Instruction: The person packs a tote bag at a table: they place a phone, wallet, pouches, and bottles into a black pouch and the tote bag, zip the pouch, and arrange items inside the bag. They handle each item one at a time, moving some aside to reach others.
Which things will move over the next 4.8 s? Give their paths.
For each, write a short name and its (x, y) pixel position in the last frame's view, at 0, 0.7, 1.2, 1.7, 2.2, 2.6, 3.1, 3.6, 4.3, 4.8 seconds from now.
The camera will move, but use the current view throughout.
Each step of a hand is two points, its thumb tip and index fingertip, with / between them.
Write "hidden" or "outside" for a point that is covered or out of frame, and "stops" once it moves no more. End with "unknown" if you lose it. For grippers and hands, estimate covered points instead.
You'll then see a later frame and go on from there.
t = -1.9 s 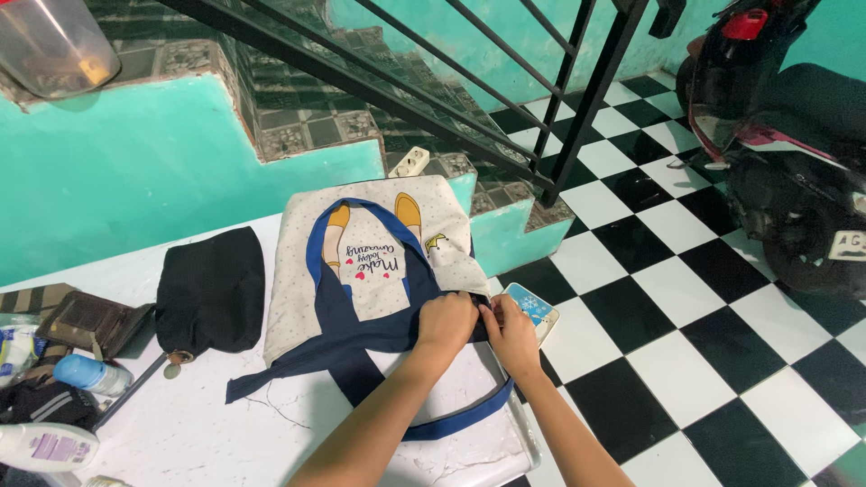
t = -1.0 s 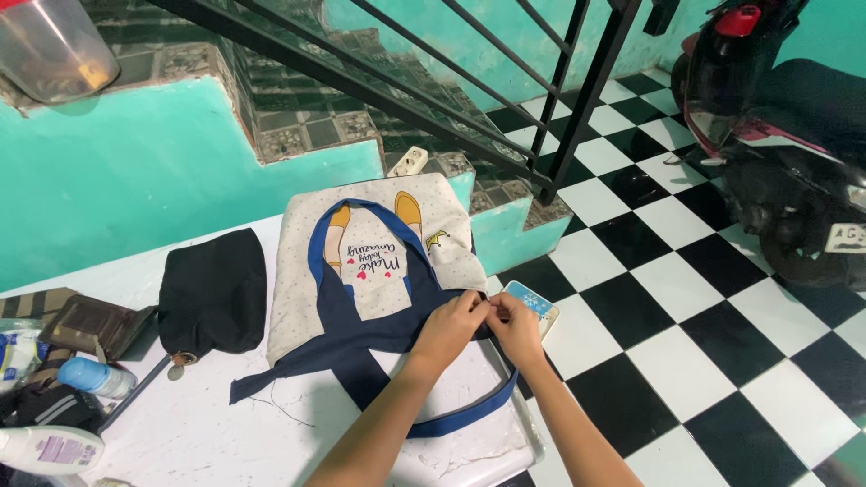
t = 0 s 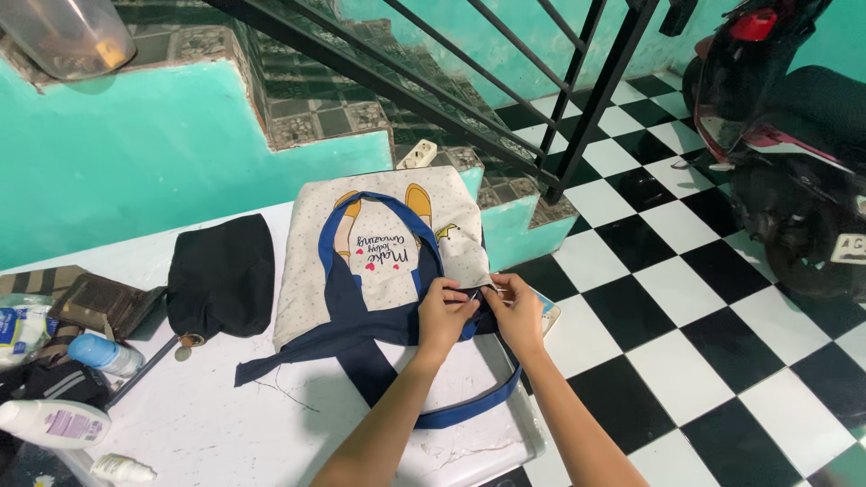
cream tote bag with navy straps: (384, 268) (411, 267) (394, 275) (390, 270) (389, 268) (392, 267) (397, 270) (403, 271) (400, 275) (391, 268)
left hand: (476, 302)/(459, 285) (432, 303)/(422, 302) (498, 307)/(507, 305) (489, 306)/(499, 303) (495, 305)/(502, 307) (504, 288)/(508, 291) (485, 311)/(502, 299) (402, 336)/(396, 327) (395, 348)/(393, 327) (347, 308)/(346, 294)
right hand: (487, 289)/(493, 280) (536, 270)/(540, 264) (490, 316)/(505, 317) (491, 310)/(488, 319) (512, 310)/(512, 314) (495, 324)/(501, 324) (412, 353)/(415, 353) (365, 374)/(370, 373) (321, 427)/(318, 421) (424, 304)/(413, 276)

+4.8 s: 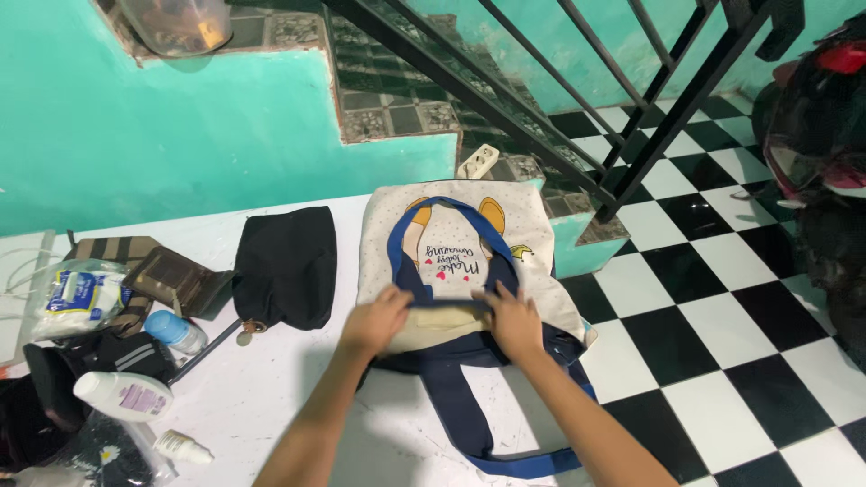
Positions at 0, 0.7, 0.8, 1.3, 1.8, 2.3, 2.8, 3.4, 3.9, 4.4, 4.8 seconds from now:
cream tote bag with navy straps: (457, 275) (449, 267) (456, 265) (486, 219) (486, 219) (486, 219) (486, 219) (486, 219) (486, 219) (486, 219) (419, 281)
white binder: (22, 295) (22, 295) (22, 295) (22, 295) (22, 295) outside outside outside (6, 285) (384, 319) (537, 381)
left hand: (410, 310)/(411, 295) (377, 340)/(382, 306) (378, 338)/(381, 305) (188, 356)/(172, 336) outside outside outside outside outside (257, 300)/(280, 311) (410, 355)/(406, 318)
right hand: (485, 315)/(477, 285) (490, 334)/(471, 304) (487, 334)/(468, 302) (237, 327)/(234, 315) outside/(6, 297) (24, 314)/(79, 307) outside/(26, 318) outside (16, 270)/(47, 267) (416, 343)/(410, 325) (580, 427)/(561, 407)

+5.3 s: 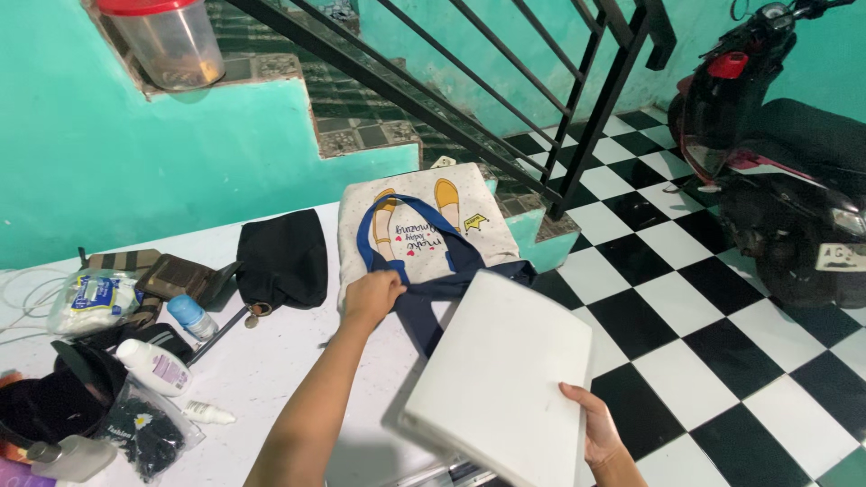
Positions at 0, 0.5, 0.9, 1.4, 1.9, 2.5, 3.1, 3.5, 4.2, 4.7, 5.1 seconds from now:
cream tote bag with navy straps: (426, 243) (422, 241) (421, 238) (424, 243) (428, 264) (430, 265) (410, 256) stops
white binder: (503, 379) (454, 378) (453, 341) (467, 307) hidden hidden hidden hidden hidden hidden hidden
left hand: (405, 294)/(398, 292) (390, 277)/(381, 273) (403, 266)/(394, 257) (420, 301)/(419, 286) (406, 344)/(402, 325) (396, 341)/(388, 319) (185, 432)/(191, 420) outside outside outside outside
right hand: (562, 386)/(533, 389) (510, 385)/(489, 390) (501, 340)/(487, 335) (469, 292)/(461, 288) (424, 248)/(415, 248) (421, 350)/(428, 337) (252, 426)/(238, 412) outside outside outside outside

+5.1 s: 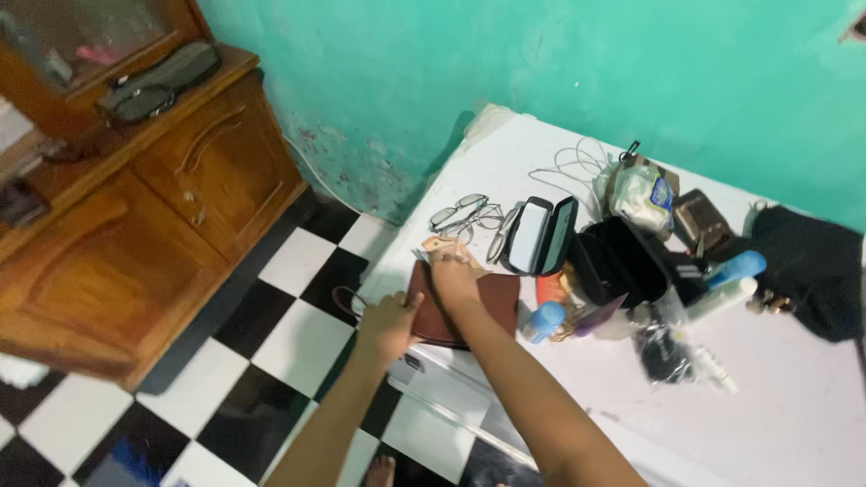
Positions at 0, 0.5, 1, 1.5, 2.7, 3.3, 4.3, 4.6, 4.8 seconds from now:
brown leather wristlet pouch: (464, 307) (451, 312) (448, 295) (424, 278) (421, 277) (417, 275) (320, 202) (311, 199) (325, 206)
bunch of banknotes: (449, 253) (458, 251) (486, 254) (426, 273) (434, 258) hidden (364, 169) (359, 167) (368, 171)
left hand: (418, 342)/(419, 296) (408, 330)/(410, 298) (424, 268)/(415, 266) (420, 243)/(421, 243) (398, 277)/(387, 252) (398, 258)/(388, 247) (312, 231)/(325, 223) (304, 231)/(318, 221) (316, 242)/(328, 228)
right hand: (440, 269)/(440, 260) (465, 276)/(462, 250) (481, 274)/(489, 245) (449, 287)/(425, 272) (440, 278)/(430, 279) (432, 275)/(440, 224) (341, 244)/(359, 223) (335, 252)/(342, 243) (350, 246)/(357, 250)

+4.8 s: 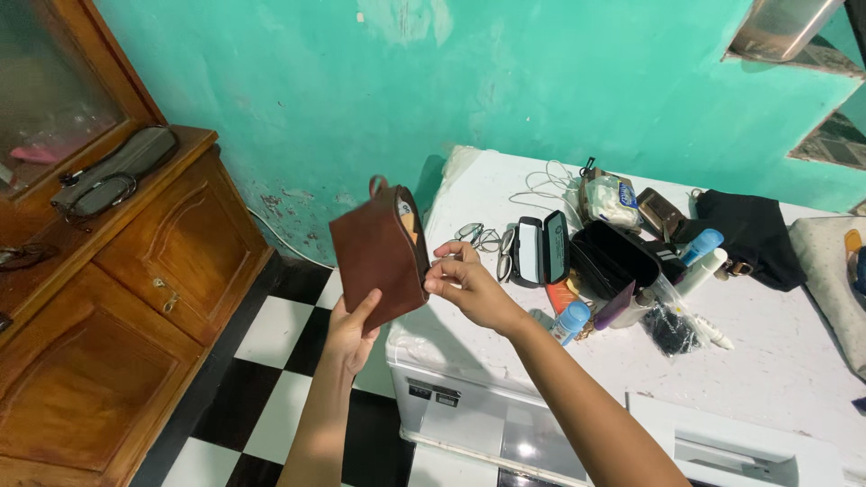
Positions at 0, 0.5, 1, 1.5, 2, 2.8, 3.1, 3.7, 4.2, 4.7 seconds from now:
brown leather wristlet pouch: (379, 257) (424, 315) (409, 324) (417, 319) (417, 320) (413, 312) (420, 303) (424, 314) (426, 315) (547, 323)
bunch of banknotes: (406, 219) (412, 243) (419, 269) (427, 296) (417, 301) hidden hidden hidden hidden hidden
left hand: (376, 292)/(375, 278) (421, 309)/(392, 266) (385, 304)/(380, 294) (395, 321)/(382, 312) (399, 323)/(387, 308) (395, 315)/(388, 307) (399, 319)/(388, 289) (392, 324)/(390, 311) (389, 318)/(389, 309) (486, 249)/(485, 246)
right hand: (428, 287)/(429, 291) (431, 278)/(430, 285) (417, 324)/(422, 290) (426, 340)/(435, 313) (416, 352)/(426, 312) (418, 305)/(428, 300) (401, 311)/(411, 306) (448, 279)/(455, 273) (465, 266)/(477, 262) (614, 323)/(612, 287)

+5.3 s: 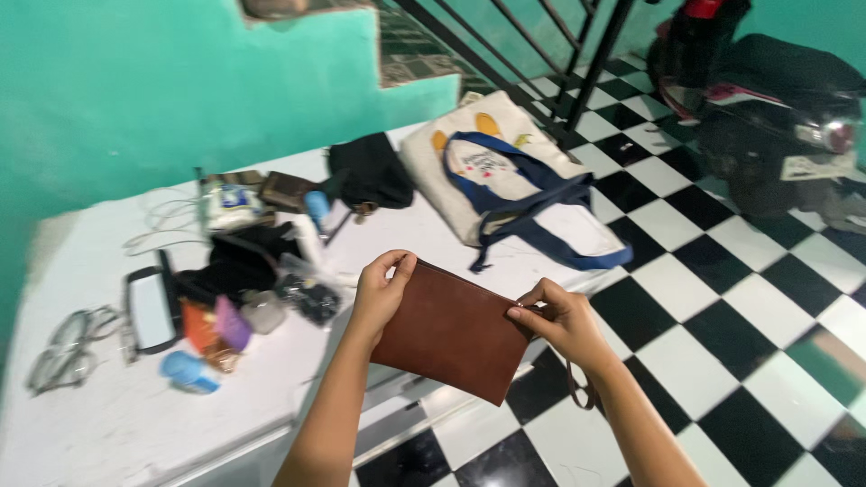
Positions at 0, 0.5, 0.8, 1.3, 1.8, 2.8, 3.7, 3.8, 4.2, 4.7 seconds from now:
cream tote bag with navy straps: (491, 169) (492, 172) (482, 176) (488, 165) (496, 196) (487, 177) stops
brown leather wristlet pouch: (451, 331) (571, 297) (618, 270) (552, 196) hidden hidden hidden hidden hidden hidden
white and blue plastic packet: (233, 206) (233, 206) (233, 206) (233, 206) (233, 206) (233, 206) (212, 198) (216, 205) (231, 212) (226, 174)
brown plaid pouch: (237, 181) (237, 181) (237, 181) (237, 181) (237, 181) (237, 181) (237, 181) (237, 181) (237, 181) (219, 199)
left hand: (413, 259)/(417, 262) (517, 228)/(507, 208) (513, 203)/(503, 199) (527, 156)/(519, 150) (543, 185)/(535, 181) (394, 257)/(385, 251) (305, 322)/(296, 340) (305, 322)/(294, 341) (309, 329)/(299, 348) (301, 322)/(290, 342)
right hand: (512, 313)/(522, 310) (617, 294)/(605, 296) (668, 260)/(652, 268) (585, 190)/(571, 196) (479, 186)/(474, 193) (417, 254)/(400, 249) (216, 190)/(231, 173) (218, 200)/(236, 186) (233, 222)/(284, 201) (227, 167)/(227, 189)

